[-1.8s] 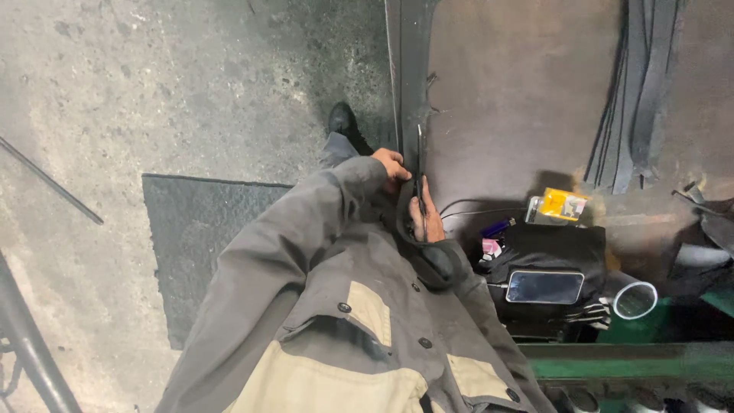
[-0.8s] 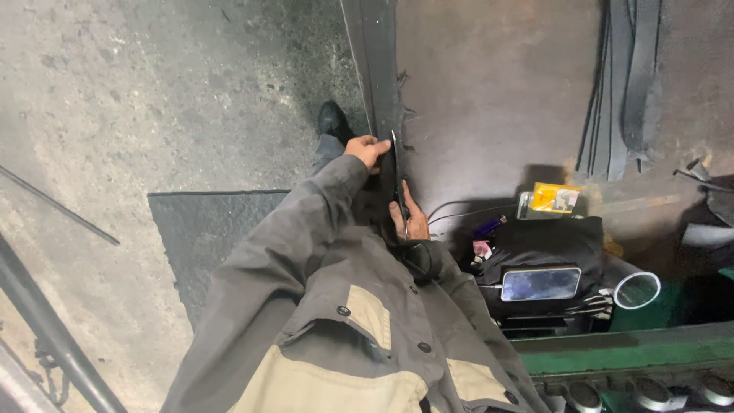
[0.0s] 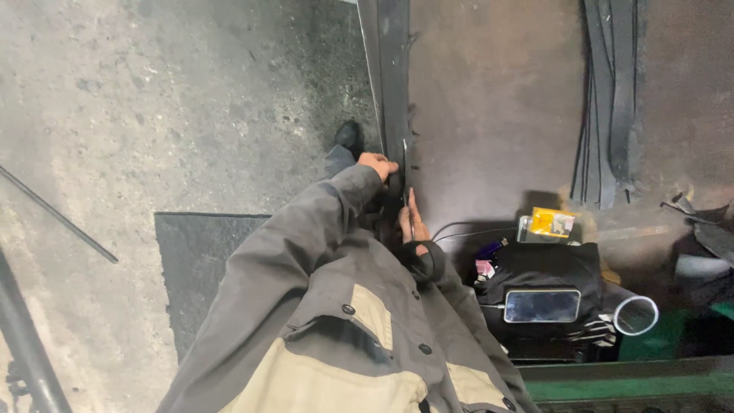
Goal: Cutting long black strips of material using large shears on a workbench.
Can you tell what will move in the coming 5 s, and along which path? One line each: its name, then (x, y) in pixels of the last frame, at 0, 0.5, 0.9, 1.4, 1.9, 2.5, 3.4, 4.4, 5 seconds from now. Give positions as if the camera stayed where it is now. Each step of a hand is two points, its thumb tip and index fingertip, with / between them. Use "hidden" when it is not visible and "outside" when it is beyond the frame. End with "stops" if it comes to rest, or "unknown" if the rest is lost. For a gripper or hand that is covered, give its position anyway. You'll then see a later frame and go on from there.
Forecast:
large metal shears: (406, 193) (405, 188) (405, 189) (406, 188) (402, 188) (407, 178) (410, 169) (401, 181) (412, 174)
long black rubber strip: (397, 161) (392, 156) (397, 154) (396, 156) (393, 155) (397, 156) (401, 151) (392, 149) (403, 138)
left hand: (396, 165)/(389, 163) (391, 150)/(386, 144) (393, 150)/(386, 144) (393, 149)/(385, 142) (391, 149)/(383, 142) (396, 156)/(391, 153) (396, 140)/(393, 136) (393, 149)/(383, 141) (403, 147)/(396, 144)
right hand: (405, 206)/(415, 188) (401, 206)/(411, 183) (398, 207)/(412, 185) (402, 206)/(410, 184) (394, 207)/(409, 183) (399, 199)/(416, 175) (406, 192)/(411, 171) (396, 207)/(408, 186) (408, 198)/(420, 176)

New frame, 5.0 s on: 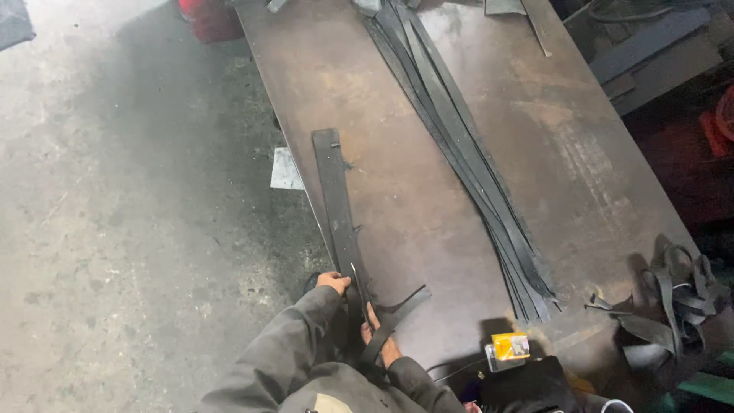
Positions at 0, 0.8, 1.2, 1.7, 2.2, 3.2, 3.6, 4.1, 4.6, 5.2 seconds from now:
large metal shears: (361, 298) (361, 299) (360, 296) (361, 294) (360, 288) (362, 290) (359, 289) (358, 290) (362, 278) (362, 282)
left hand: (349, 277)/(343, 276) (348, 272)/(345, 271) (349, 271)/(343, 267) (347, 269)/(341, 266) (351, 280)/(346, 278) (347, 263)/(340, 258) (345, 263)/(338, 258) (344, 264)/(336, 260) (353, 277)/(348, 274) (349, 258)/(341, 254)
right hand: (362, 321)/(368, 300) (358, 320)/(366, 298) (354, 318)/(367, 296) (356, 317)/(368, 294) (363, 302)/(366, 284) (363, 309)/(367, 289) (358, 308)/(364, 286) (356, 315)/(361, 301) (360, 305)/(363, 288) (358, 305)/(366, 284)

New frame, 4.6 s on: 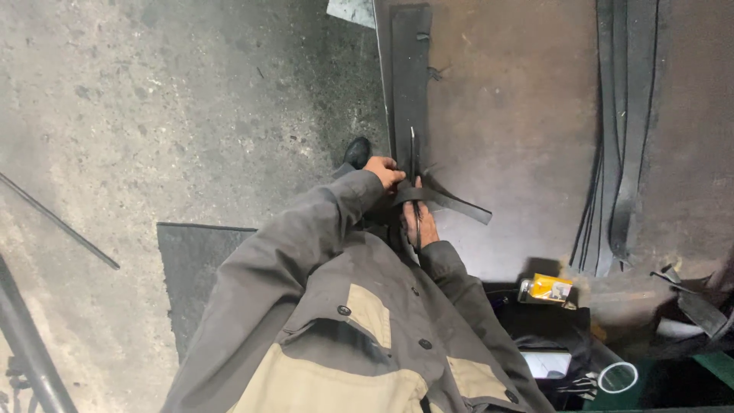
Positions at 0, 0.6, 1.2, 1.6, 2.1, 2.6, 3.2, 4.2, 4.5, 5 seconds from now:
left hand: (403, 174)/(398, 169) (403, 150)/(394, 144) (400, 145)/(394, 143) (399, 169)/(396, 167) (404, 144)/(399, 138) (401, 145)/(394, 139) (401, 146)/(395, 139) (399, 151)/(391, 143) (402, 158)/(395, 152) (395, 127)/(387, 122)
right hand: (405, 208)/(412, 189) (404, 209)/(417, 187) (404, 213)/(421, 189) (404, 211)/(415, 192) (407, 217)/(405, 208) (408, 215)/(412, 198) (405, 212)/(411, 194) (404, 209)/(422, 179) (404, 199)/(421, 166) (404, 201)/(413, 170)

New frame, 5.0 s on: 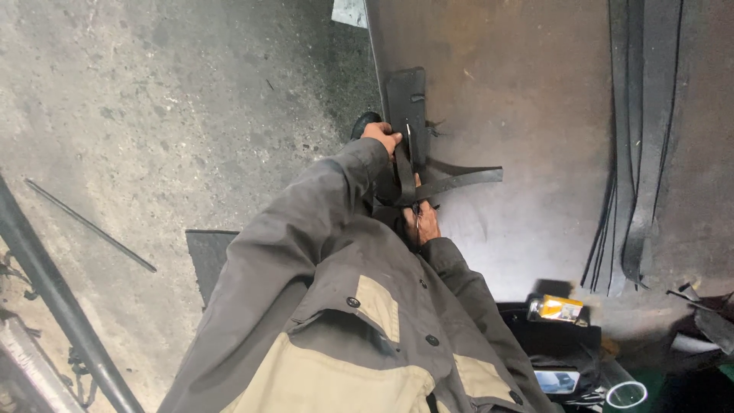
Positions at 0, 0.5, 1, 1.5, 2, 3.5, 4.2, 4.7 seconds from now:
large metal shears: (413, 172) (411, 171) (410, 163) (409, 159) (407, 159) (407, 148) (405, 158) (415, 176)
left hand: (399, 133)/(391, 128) (396, 138)/(387, 130) (395, 136)/(389, 132) (395, 134)/(388, 128) (395, 134)/(387, 127) (396, 115)/(391, 117) (394, 133)/(387, 132) (383, 136)/(377, 137)
right hand: (407, 207)/(417, 177) (405, 210)/(414, 180) (400, 194)/(414, 167) (402, 198)/(419, 167) (402, 192)/(414, 166) (400, 187)/(405, 180) (403, 185)/(409, 173) (408, 197)/(423, 184)

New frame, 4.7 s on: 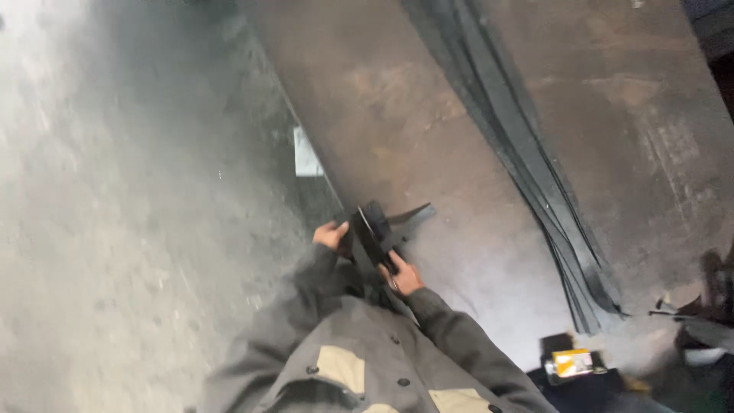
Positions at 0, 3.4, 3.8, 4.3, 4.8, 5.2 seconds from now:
large metal shears: (377, 245) (512, 289) stops
long black rubber strip: (362, 243) (503, 179) (537, 129) (551, 138) hidden hidden
black rubber offcut: hidden (369, 275) (369, 275) (369, 275) (379, 268) (393, 281)
left hand: (345, 224)/(341, 227) outside outside outside (363, 124)/(355, 112) (352, 126)/(348, 116)
right hand: (382, 268)/(391, 253) (599, 300)/(586, 290) (648, 285)/(636, 284) (596, 279)/(604, 284) (433, 298)/(465, 276) (429, 310)/(456, 289)

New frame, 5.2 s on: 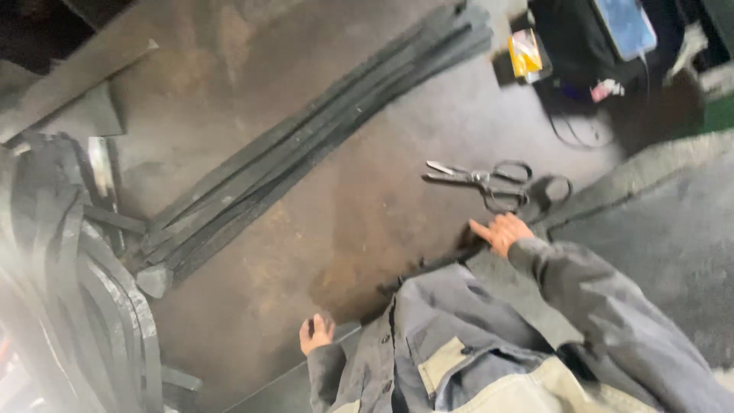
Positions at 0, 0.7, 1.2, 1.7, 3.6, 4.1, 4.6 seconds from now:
black rubber offcut: (473, 244) (472, 172) (389, 243) (380, 245) (364, 227) (344, 249) (360, 241)
left hand: (317, 316)/(309, 316) (345, 307)/(319, 293) (393, 394)/(329, 333) (379, 351)/(336, 317) (343, 328)/(336, 323) (332, 338)/(329, 334) (365, 320)/(363, 309)
right hand: (493, 254)/(472, 224) (483, 214)/(487, 200) (362, 305)/(355, 287) (340, 315)/(329, 292) unknown

